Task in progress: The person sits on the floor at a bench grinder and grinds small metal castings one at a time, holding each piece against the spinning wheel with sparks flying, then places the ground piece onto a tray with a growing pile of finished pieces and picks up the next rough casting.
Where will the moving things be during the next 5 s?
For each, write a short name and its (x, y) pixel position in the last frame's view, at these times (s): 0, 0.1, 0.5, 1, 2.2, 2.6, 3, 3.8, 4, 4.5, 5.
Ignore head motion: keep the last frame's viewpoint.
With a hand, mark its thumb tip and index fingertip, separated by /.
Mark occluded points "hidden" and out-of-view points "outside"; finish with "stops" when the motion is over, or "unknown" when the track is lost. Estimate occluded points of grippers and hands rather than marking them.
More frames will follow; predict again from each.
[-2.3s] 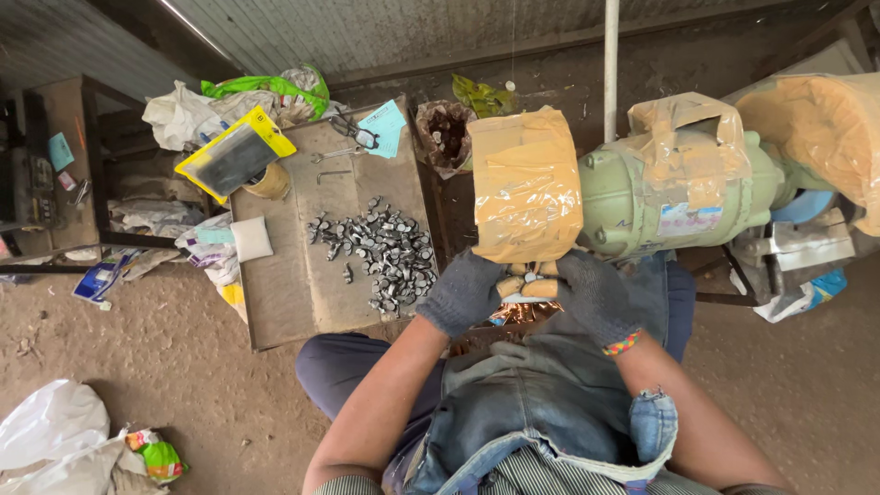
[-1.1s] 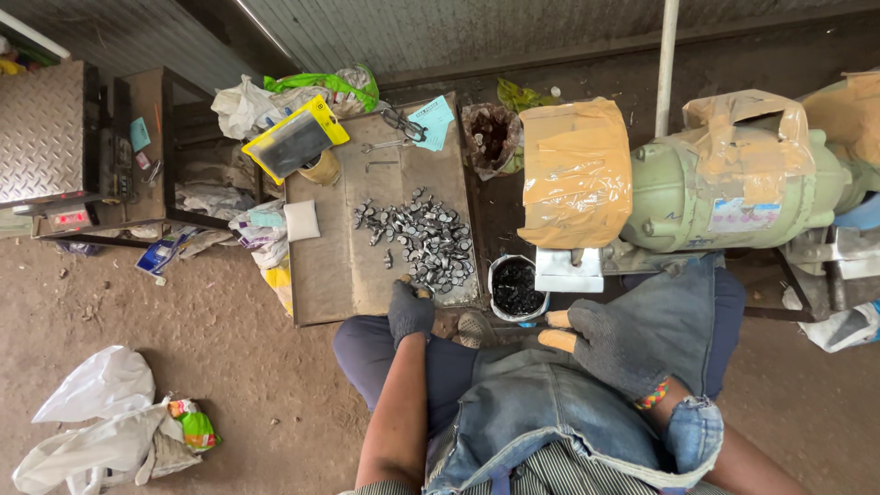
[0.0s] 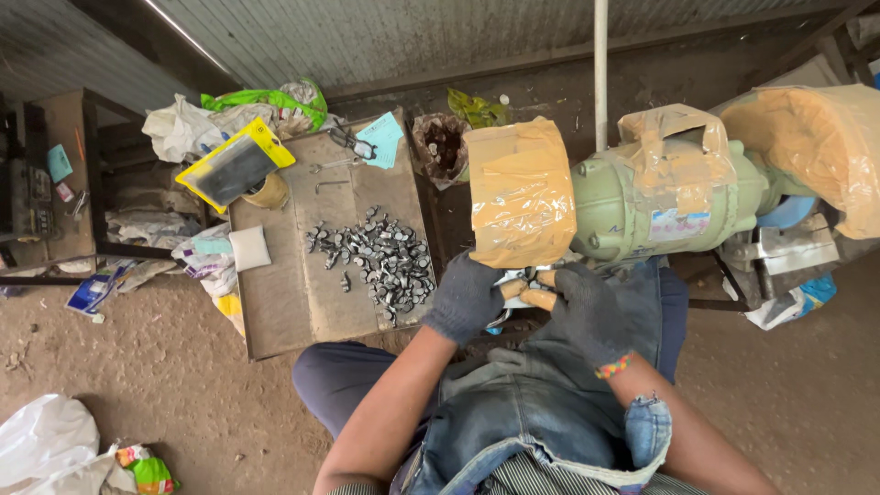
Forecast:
small metal casting: hidden hidden hidden hidden hidden hidden hidden hidden (507, 329) (530, 280) (528, 283)
left hand: (518, 285)/(515, 263) (519, 286)/(517, 269) (512, 287)/(515, 270) (384, 280)/(360, 262) (517, 295)/(506, 263) (511, 285)/(515, 269) (515, 302)/(514, 284) (395, 309)/(376, 284) (482, 349)/(487, 314) (507, 285)/(509, 266) (515, 298)/(515, 281)
right hand: (527, 300)/(539, 282) (530, 298)/(536, 279) (537, 285)/(539, 271) (522, 343)/(528, 325) (526, 316)/(536, 291) (530, 303)/(534, 280) (531, 303)/(536, 281) (511, 352)/(517, 329) (507, 358)/(498, 321) (530, 299)/(538, 281) (531, 299)/(536, 279)

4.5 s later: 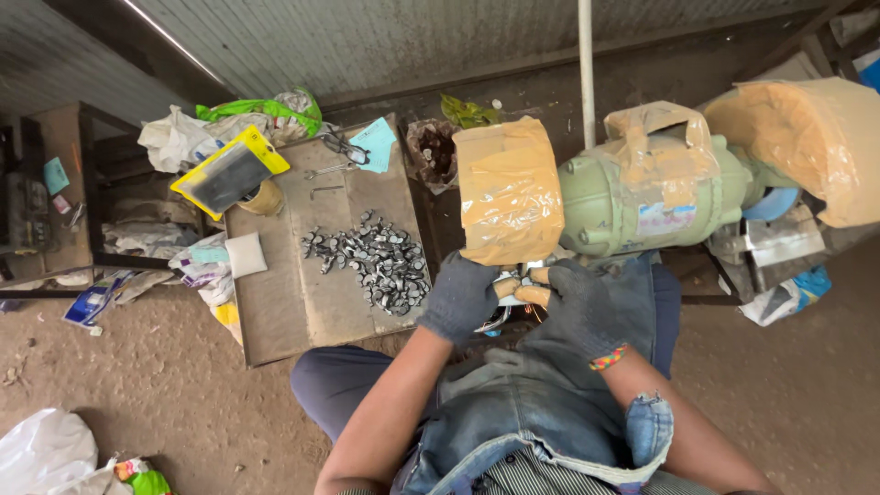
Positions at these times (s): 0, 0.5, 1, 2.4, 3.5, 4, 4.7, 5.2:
small metal casting: hidden hidden hidden hidden (512, 310) (526, 283) (520, 278) hidden
left hand: (501, 284)/(503, 265) (509, 297)/(509, 280) (394, 291)/(384, 269) (509, 307)/(509, 290) (500, 312)/(494, 294) (515, 290)/(508, 265) (504, 286)/(501, 269) (439, 332)/(414, 308)
right hand: (524, 298)/(531, 279) (524, 297)/(529, 277) (511, 354)/(512, 334) (526, 309)/(532, 289) (517, 328)/(521, 291) (529, 300)/(537, 281) (525, 289)/(528, 270) (521, 346)/(530, 329)

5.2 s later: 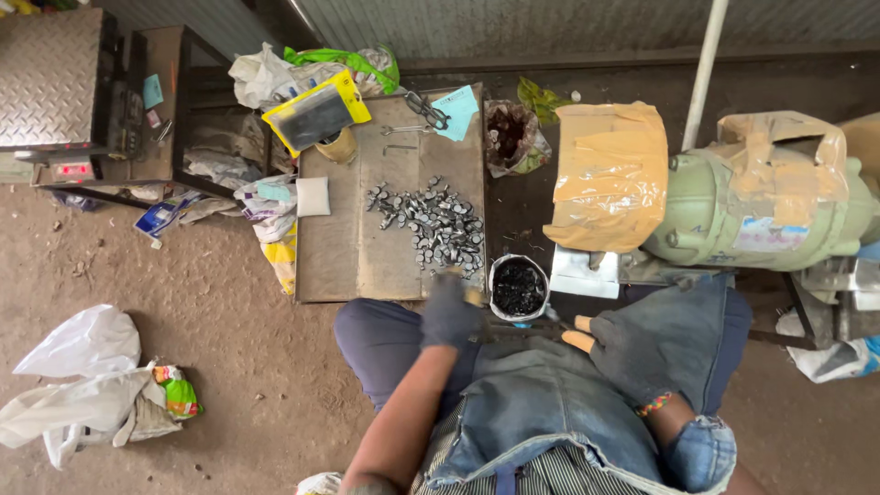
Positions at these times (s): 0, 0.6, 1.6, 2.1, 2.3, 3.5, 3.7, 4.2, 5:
small metal casting: hidden hidden hidden hidden (535, 330) (566, 333) hidden hidden hidden
left hand: (487, 306)/(466, 278) (563, 315)/(566, 270) (557, 333)/(555, 315) (437, 266)/(438, 255) (514, 321)/(525, 293) (542, 337)/(547, 315) (473, 270)/(448, 261) (461, 271)/(447, 263) (569, 276)/(572, 256)
right hand: (568, 338)/(580, 324) (566, 349)/(566, 312) (571, 339)/(581, 319) (555, 338)/(564, 314) (546, 352)/(549, 308) (570, 344)/(578, 322) (550, 343)/(559, 327) (544, 346)/(554, 323) (588, 288)/(595, 270)

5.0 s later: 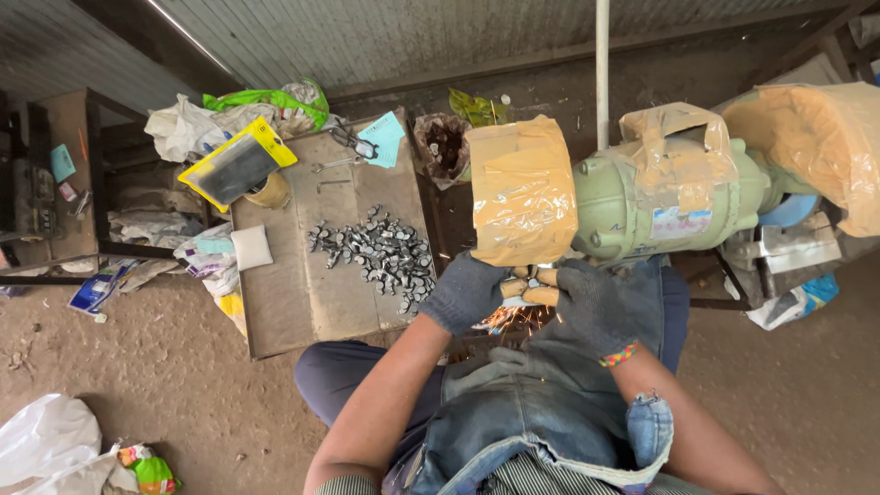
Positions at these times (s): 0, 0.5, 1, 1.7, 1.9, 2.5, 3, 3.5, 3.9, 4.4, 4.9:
small metal casting: (531, 281) (533, 332) hidden hidden hidden hidden hidden hidden hidden hidden hidden
left hand: (515, 286)/(515, 266) (512, 338)/(522, 317) (422, 297)/(401, 273) (519, 287)/(513, 255) (522, 288)/(517, 259) (524, 284)/(523, 261) (512, 286)/(517, 268) (442, 303)/(422, 286) (473, 321)/(465, 298) (518, 286)/(510, 261) (505, 288)/(515, 268)
right hand: (535, 296)/(538, 277) (548, 335)/(541, 316) (510, 349)/(516, 331) (534, 305)/(547, 278) (536, 302)/(546, 279) (535, 297)/(544, 278) (540, 286)/(538, 271) (523, 346)/(529, 329) (516, 345)/(510, 332) (529, 298)/(544, 281) (533, 290)/(539, 272)

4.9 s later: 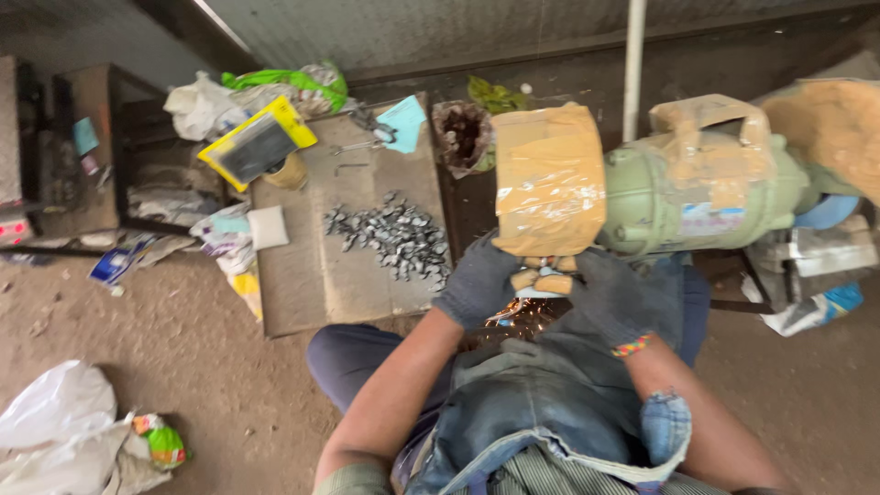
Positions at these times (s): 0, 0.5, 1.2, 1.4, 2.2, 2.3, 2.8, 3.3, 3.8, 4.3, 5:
small metal casting: hidden hidden (527, 312) (551, 281) (548, 289) (544, 327) hidden hidden hidden hidden hidden
small metal casting: hidden hidden hidden hidden hidden hidden hidden (548, 298) (546, 272) (519, 323) hidden
left hand: (522, 279)/(532, 259) (451, 300)/(453, 282) (511, 314)/(511, 289) (533, 288)/(519, 264) (534, 308)/(538, 290) (525, 338)/(527, 317) (441, 280)/(454, 264) (534, 299)/(524, 278) (531, 277)/(531, 256) (496, 308)/(490, 289) (525, 305)/(516, 281)
right hand: (550, 282)/(557, 265) (525, 342)/(535, 323) (524, 333)/(527, 305) (552, 299)/(565, 279) (550, 312)/(560, 293) (554, 334)/(557, 317) (530, 341)/(537, 323) (547, 328)/(543, 302) (549, 283)/(552, 262) (534, 341)/(537, 322) (538, 328)/(542, 299)

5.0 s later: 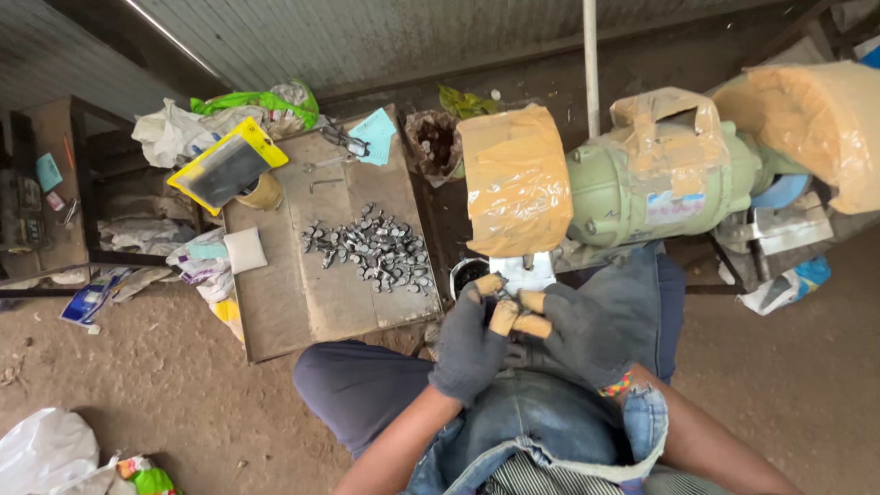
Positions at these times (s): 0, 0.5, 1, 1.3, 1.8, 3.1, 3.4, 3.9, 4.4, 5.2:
small metal casting: (516, 304) (527, 274) (523, 326) hidden hidden hidden hidden hidden hidden hidden
left hand: (506, 306)/(495, 283) (508, 280)/(512, 264) (502, 335)/(512, 315) (397, 273)/(404, 247) (502, 327)/(504, 284) (421, 288)/(423, 262) (409, 291)/(409, 260) (517, 292)/(511, 268) (503, 276)/(506, 265) (421, 306)/(429, 291)
right hand: (521, 328)/(523, 299) (532, 289)/(533, 269) (542, 329)/(536, 312) (515, 343)/(517, 323) (516, 346)/(508, 309) (516, 342)/(521, 324) (512, 345)/(520, 324) (537, 300)/(539, 279) (532, 279)/(531, 259) (511, 342)/(518, 324)

